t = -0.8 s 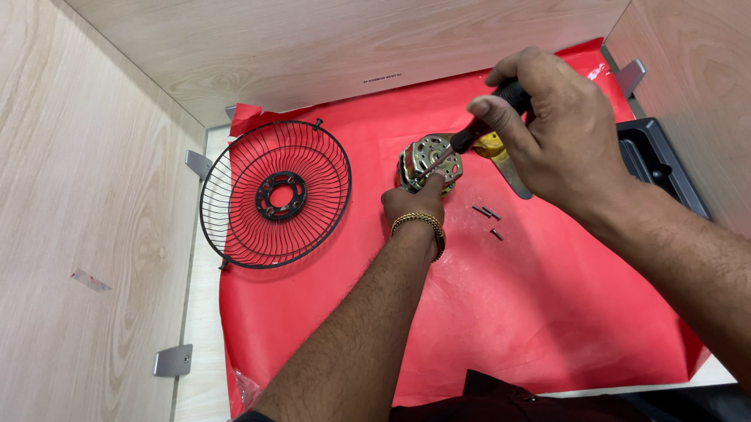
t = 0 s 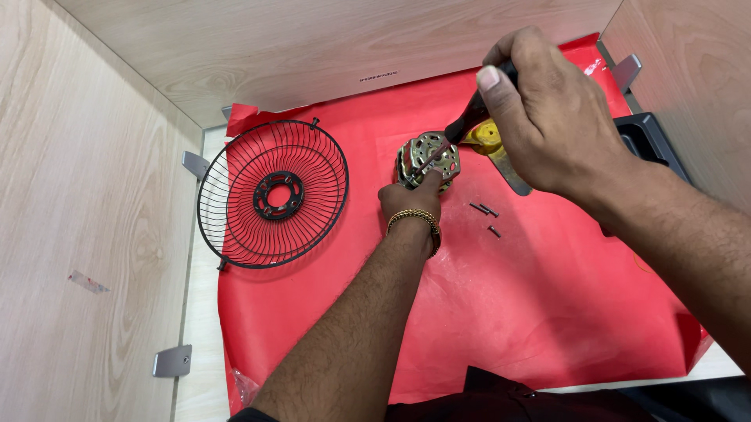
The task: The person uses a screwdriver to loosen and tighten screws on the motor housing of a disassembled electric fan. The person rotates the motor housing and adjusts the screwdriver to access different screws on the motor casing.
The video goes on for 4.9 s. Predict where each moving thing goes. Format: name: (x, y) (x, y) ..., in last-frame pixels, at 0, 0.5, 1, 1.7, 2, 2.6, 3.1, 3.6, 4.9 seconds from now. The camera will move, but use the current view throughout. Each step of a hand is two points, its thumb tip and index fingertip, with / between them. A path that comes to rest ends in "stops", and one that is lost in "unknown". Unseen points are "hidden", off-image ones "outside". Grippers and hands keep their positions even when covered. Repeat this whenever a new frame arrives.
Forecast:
black-handled screwdriver: (462, 127) (464, 129) (464, 127) (468, 128) (467, 124) (474, 133) (480, 132) (486, 135) (485, 147)
left hand: (440, 174)/(417, 187) (442, 174)/(410, 189) (442, 173)/(402, 188) (442, 174)/(399, 186) (447, 173)/(402, 183) stops
right hand: (491, 83)/(497, 64) (479, 97)/(491, 78) (497, 82)/(506, 72) (491, 86)/(499, 68) (495, 72)/(504, 61) (512, 91)/(527, 89) (498, 109)/(509, 73) (530, 97)/(545, 90) (516, 140)/(520, 110)

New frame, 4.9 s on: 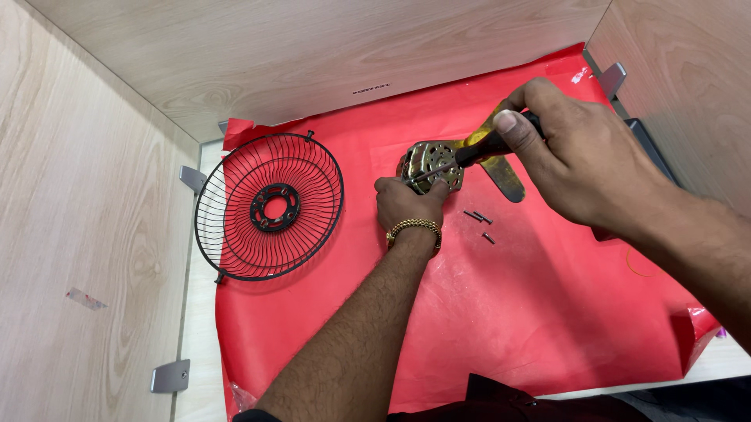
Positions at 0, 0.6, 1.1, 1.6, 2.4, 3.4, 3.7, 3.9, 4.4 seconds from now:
black-handled screwdriver: (472, 154) (472, 153) (477, 152) (476, 155) (526, 201) (506, 236) stops
metal fan motor: (431, 170) (432, 168) (431, 168) (435, 168) (453, 175) stops
left hand: (446, 184)/(400, 189) (446, 183)/(399, 187) (447, 183)/(398, 186) (449, 185)/(402, 184) (467, 201)/(426, 180) (460, 209)/(428, 182) stops
right hand: (501, 146)/(504, 117) (505, 141)/(504, 131) (507, 118)/(517, 112) (510, 152)/(519, 122) (563, 202)/(563, 209) (514, 244)/(525, 257) (515, 244)/(518, 262) (505, 259)/(520, 263) (509, 258)/(517, 260)

